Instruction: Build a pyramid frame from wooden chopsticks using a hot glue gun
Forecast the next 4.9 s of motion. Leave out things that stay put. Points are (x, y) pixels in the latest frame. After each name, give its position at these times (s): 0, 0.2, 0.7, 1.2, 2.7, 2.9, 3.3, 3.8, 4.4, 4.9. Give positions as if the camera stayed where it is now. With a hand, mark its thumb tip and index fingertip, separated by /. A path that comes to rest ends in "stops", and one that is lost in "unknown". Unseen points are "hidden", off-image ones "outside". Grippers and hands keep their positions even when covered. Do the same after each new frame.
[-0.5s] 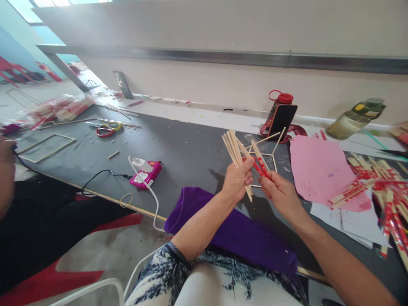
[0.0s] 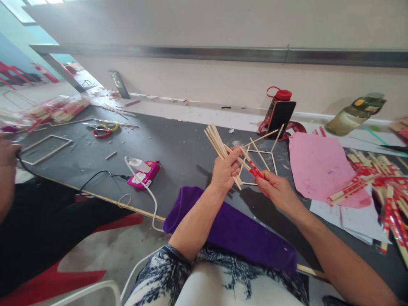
bundle of bare wooden chopsticks: (223, 156) (215, 153) (206, 154) (207, 154) (228, 157) (228, 157) (221, 153) (234, 160) (232, 125) (240, 137)
pair of wooden chopsticks: (245, 166) (242, 162) (237, 157) (238, 158) (252, 190) (252, 188) (251, 175) (243, 167) hidden hidden
red plastic chopstick wrapper: (254, 173) (256, 172) (293, 163) (358, 148) (261, 180) (260, 178) (275, 158) (264, 159) (324, 150) (309, 149)
chopstick pair in red wrapper: (252, 164) (261, 163) (300, 167) (375, 174) (258, 172) (257, 171) (278, 148) (259, 145) (330, 130) (311, 131)
left hand: (239, 148)/(240, 150) (222, 142)/(230, 146) (204, 140)/(213, 141) (207, 141)/(216, 142) (240, 150)/(244, 153) (242, 151)/(246, 153) (230, 145)/(235, 147) (240, 151)/(247, 156) (236, 128)/(234, 128) (235, 140)/(241, 135)
right hand: (258, 179)/(258, 185) (267, 180)/(270, 189) unknown

